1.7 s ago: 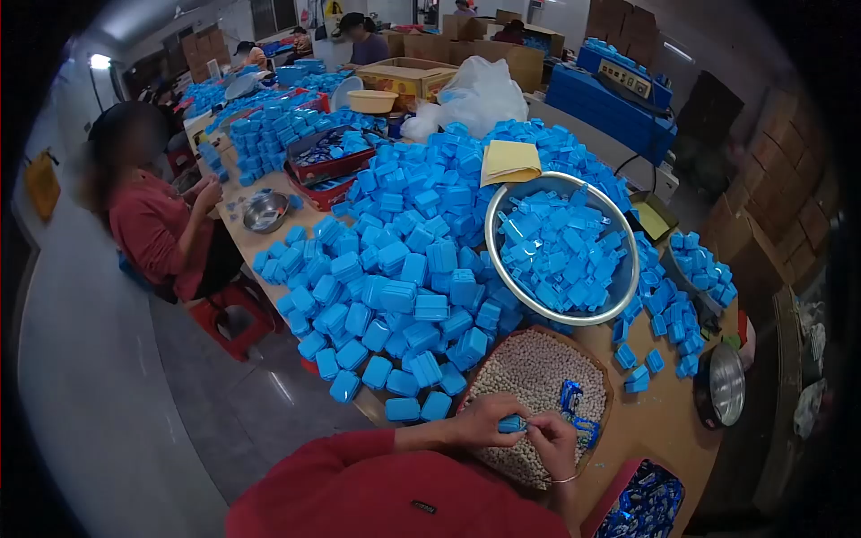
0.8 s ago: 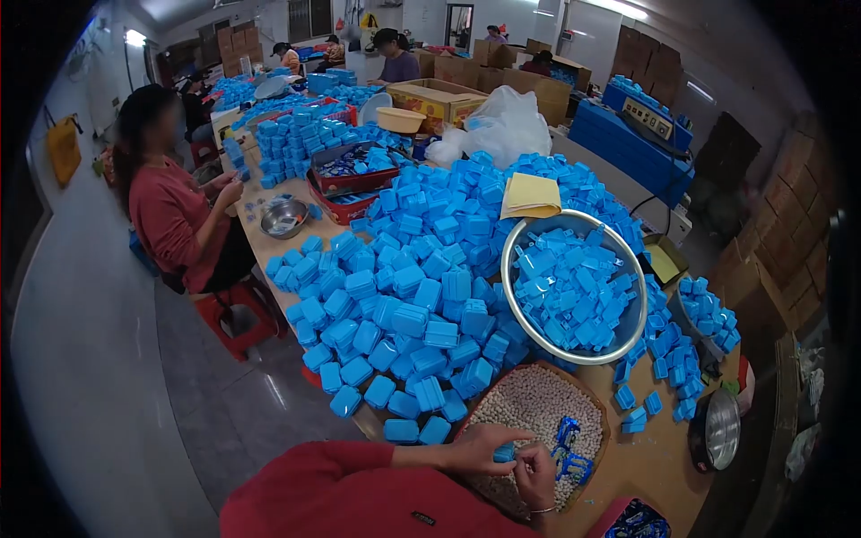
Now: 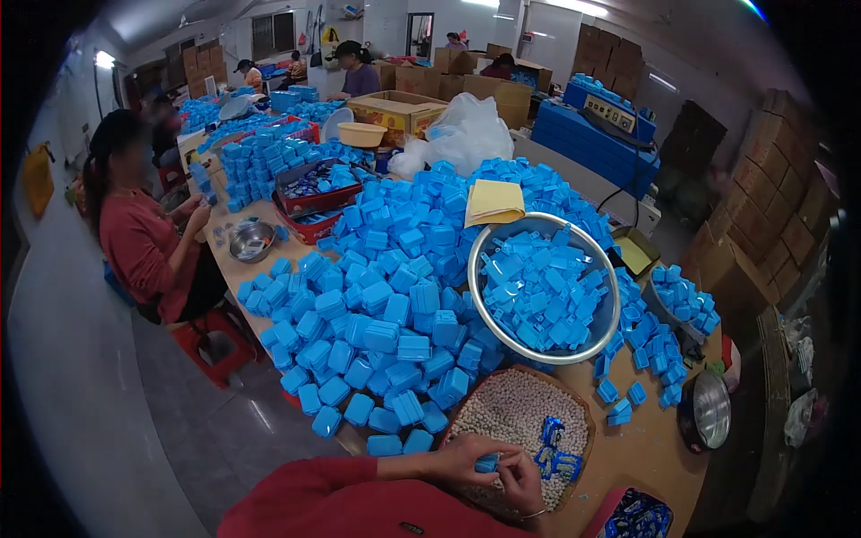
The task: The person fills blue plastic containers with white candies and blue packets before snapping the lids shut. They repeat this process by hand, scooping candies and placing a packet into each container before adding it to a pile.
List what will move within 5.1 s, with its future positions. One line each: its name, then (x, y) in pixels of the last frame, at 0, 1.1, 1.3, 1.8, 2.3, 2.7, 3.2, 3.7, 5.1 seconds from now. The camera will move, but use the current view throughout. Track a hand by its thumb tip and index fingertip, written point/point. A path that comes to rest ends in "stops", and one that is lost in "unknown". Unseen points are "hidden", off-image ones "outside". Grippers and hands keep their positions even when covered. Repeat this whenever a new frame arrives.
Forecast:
closed blue plastic container: (487, 463) (502, 436) (501, 434) (499, 436) (501, 439) (508, 462) (518, 475) (518, 456) hidden
blue plastic container base: (607, 390) (607, 390) (607, 390) (607, 390) (607, 390) (607, 390) (607, 390) (607, 390) (591, 401)
left hand: (494, 474)/(519, 447) (510, 456)/(513, 430) (505, 445)/(503, 423) (507, 455)/(501, 431) (517, 457)/(506, 435) (524, 476)/(512, 459) (531, 485)/(520, 475) (529, 472)/(519, 448) (508, 445)/(516, 426)
right hand: (499, 468)/(503, 465) (505, 459)/(526, 434) (518, 456)/(523, 452) (524, 454)/(526, 444) (523, 453)/(523, 450) (528, 464)/(529, 461) (536, 470)/(539, 469) (530, 458)/(534, 458) (588, 419)/(590, 421)

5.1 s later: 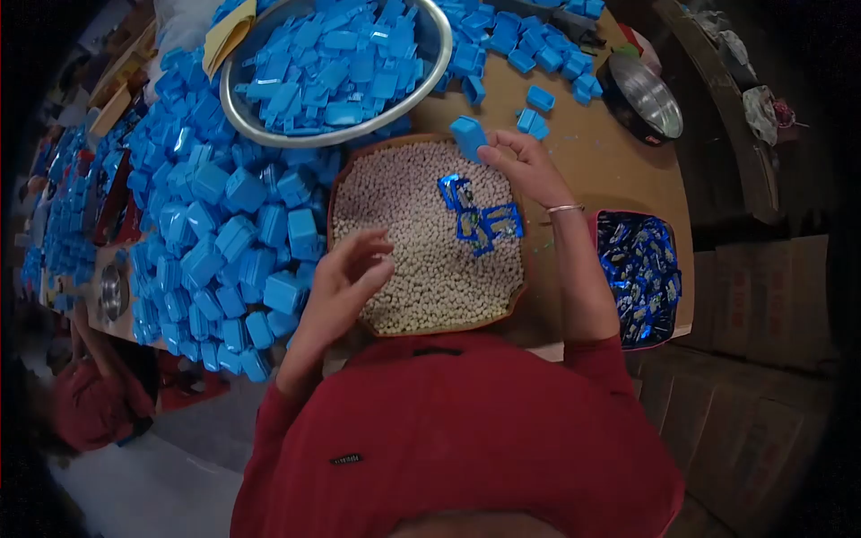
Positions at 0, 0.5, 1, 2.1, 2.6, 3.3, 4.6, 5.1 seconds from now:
blue plastic container base: (470, 137) (337, 246) (417, 279) (414, 274) (416, 276) (425, 283) stops
blue plastic container insert: hidden hidden hidden hidden hidden hidden (488, 118) (499, 187)
left hand: (385, 266)/(384, 233) (331, 239)/(337, 222) (402, 255)/(424, 259) (403, 257)/(424, 254) (406, 257)/(423, 252) (418, 267)/(430, 265) (430, 278)/(432, 267) (431, 297)/(430, 260)
right hand: (479, 162)/(485, 163) (392, 315)/(373, 291) (462, 291)/(446, 280) (472, 293)/(470, 288) (469, 274)/(472, 273) (440, 275)/(439, 264) (494, 115)/(499, 114) (500, 184)/(500, 187)

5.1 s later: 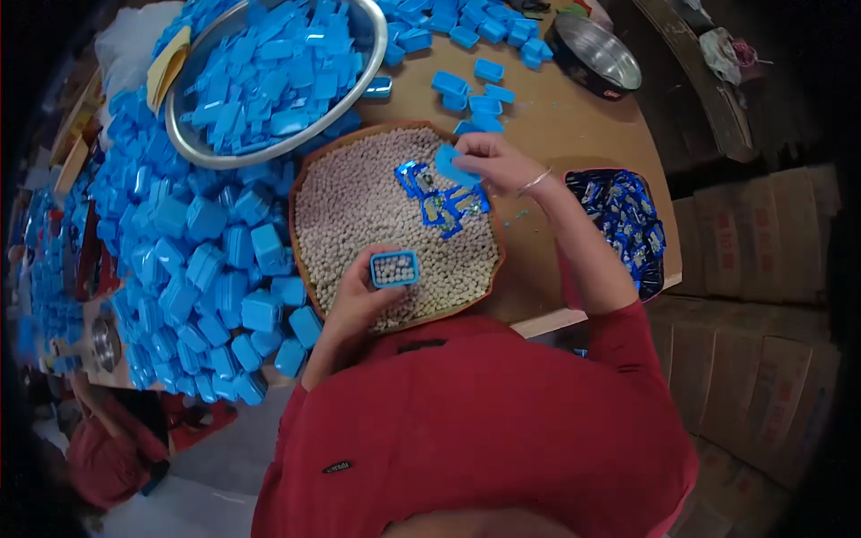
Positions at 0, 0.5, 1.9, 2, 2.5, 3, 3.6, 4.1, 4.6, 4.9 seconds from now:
blue plastic container base: (394, 269) (390, 266) (387, 280) (388, 281) (381, 280) (375, 268) stops
blue plastic container insert: (455, 165) (438, 228) (382, 271) (383, 269) (376, 269) stops
left hand: (404, 290)/(398, 252) (402, 287)/(393, 248) (401, 285)/(384, 247) (398, 287)/(384, 251) (372, 278)/(374, 257) (368, 267)/(369, 250) (376, 259)/(378, 243) (378, 254)/(380, 236) (378, 261)/(380, 243) (377, 263)/(378, 245)
right hand: (456, 162)/(456, 165) (450, 224)/(437, 207) (409, 282)/(379, 257) (410, 279)/(382, 254) (400, 272)/(384, 249) (418, 181)/(420, 174) (428, 245)/(418, 228) (407, 305)/(398, 287) (421, 326)/(411, 309) (464, 327)/(452, 309)

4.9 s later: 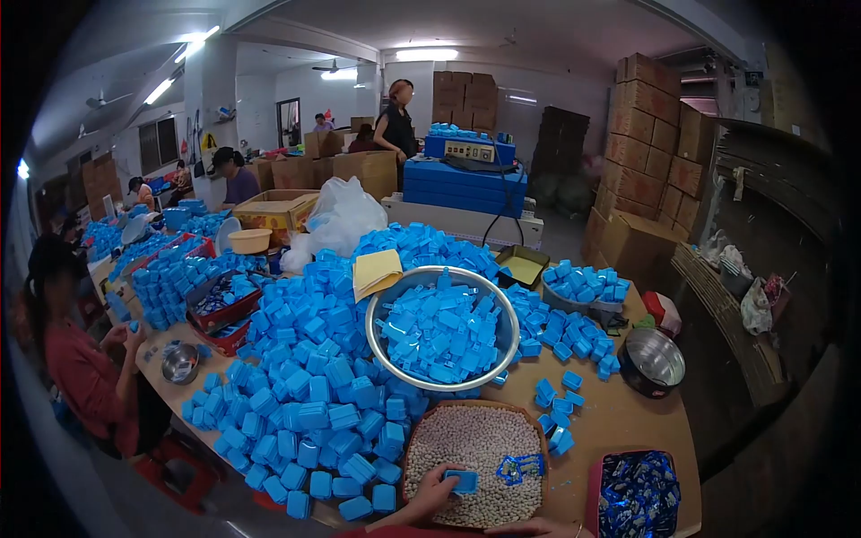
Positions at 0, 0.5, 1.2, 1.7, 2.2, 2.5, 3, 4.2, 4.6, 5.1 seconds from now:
blue foil packet: hidden (492, 481) (479, 481) (469, 467) (465, 474) (463, 472) (459, 477) (474, 479) stops
blue plastic lid with tabs: hidden hidden hidden hidden hidden hidden hidden (474, 345) (499, 460) (506, 464)
left hand: (462, 478)/(466, 469) (469, 480)/(474, 474) (474, 485)/(479, 476) (458, 467)/(466, 459) (457, 474)/(465, 463) (465, 478)/(463, 464) (465, 482)/(465, 471) (473, 496)/(474, 472) stops
right hand: (509, 521)/(503, 512) (489, 484)/(490, 468) (488, 475)/(484, 468) (487, 475)/(486, 461) (475, 493)/(474, 474) (490, 486)/(491, 472) (492, 456)/(493, 450) (477, 349)/(477, 338) (510, 469)/(510, 460) (508, 475)/(514, 462)

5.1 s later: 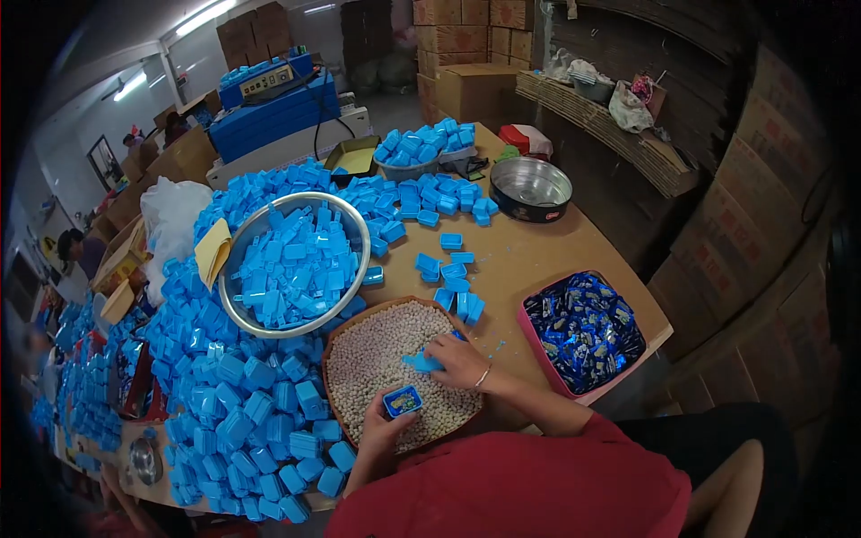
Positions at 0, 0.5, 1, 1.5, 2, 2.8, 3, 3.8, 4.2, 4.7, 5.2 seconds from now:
blue plastic lid with tabs: (424, 362) (399, 400) (394, 403) (403, 403) (400, 397) (399, 394) (401, 393) (403, 391) (406, 392) (408, 393) (415, 408)
left hand: (413, 414)/(400, 390) (414, 415)/(399, 387) (413, 415)/(398, 387) (399, 405)/(402, 391) (397, 402)/(396, 385) (393, 403)/(391, 384) (393, 405)/(391, 384) (394, 403)/(392, 383) (396, 403)/(394, 383) (413, 403)/(400, 378) (435, 423)/(418, 393)
right hand: (434, 371)/(430, 356) (419, 404)/(404, 394) (413, 410)/(399, 400) (418, 411)/(406, 394) (410, 397)/(406, 383) (408, 407)/(403, 381) (410, 404)/(404, 380) (410, 404)/(405, 380) (411, 404)/(406, 380) (411, 412)/(410, 377) (421, 427)/(420, 387)

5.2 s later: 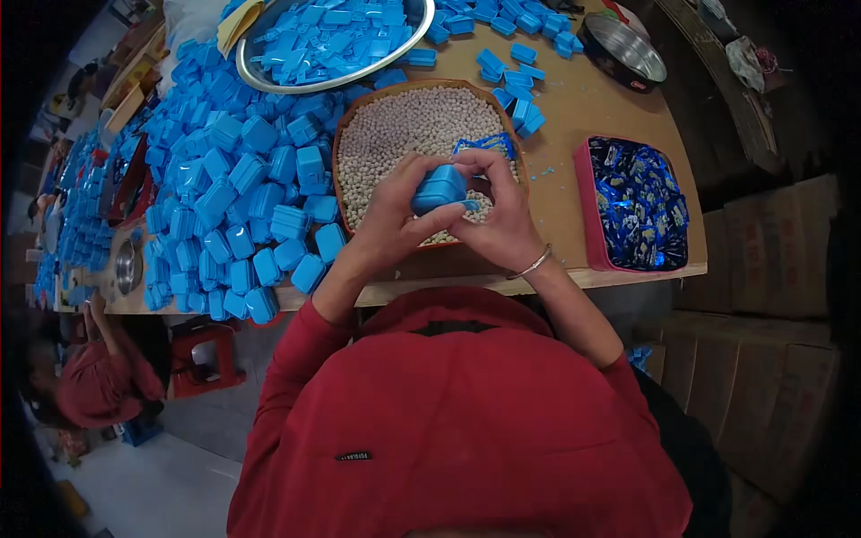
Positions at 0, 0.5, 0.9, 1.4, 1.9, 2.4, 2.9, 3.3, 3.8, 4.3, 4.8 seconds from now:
blue plastic container base: (439, 190) (431, 200) (431, 200) (415, 186) (404, 198) (407, 210) (411, 215) (421, 212) (432, 237) (415, 217) (405, 205)
blue plastic lid with tabs: (443, 186) (434, 196) (433, 196) (416, 182) (406, 195) (409, 207) (413, 211) (423, 208) (433, 233) (415, 213) (405, 202)
left hand: (462, 214)/(452, 167) (449, 212)/(447, 177) (447, 211)/(440, 180) (424, 187)/(406, 155) (425, 213)/(401, 167) (431, 223)/(415, 178) (433, 226)/(422, 191) (442, 221)/(430, 180) (452, 253)/(464, 202) (430, 227)/(428, 169) (420, 202)/(410, 164)
right hand: (440, 215)/(458, 160) (438, 225)/(450, 180) (430, 225)/(448, 181) (424, 215)/(433, 169) (443, 206)/(434, 198) (438, 204)/(437, 198) (435, 221)/(441, 216) (451, 210)/(452, 203) (451, 248)/(465, 240) (436, 216)/(442, 210) (524, 126)/(550, 96)

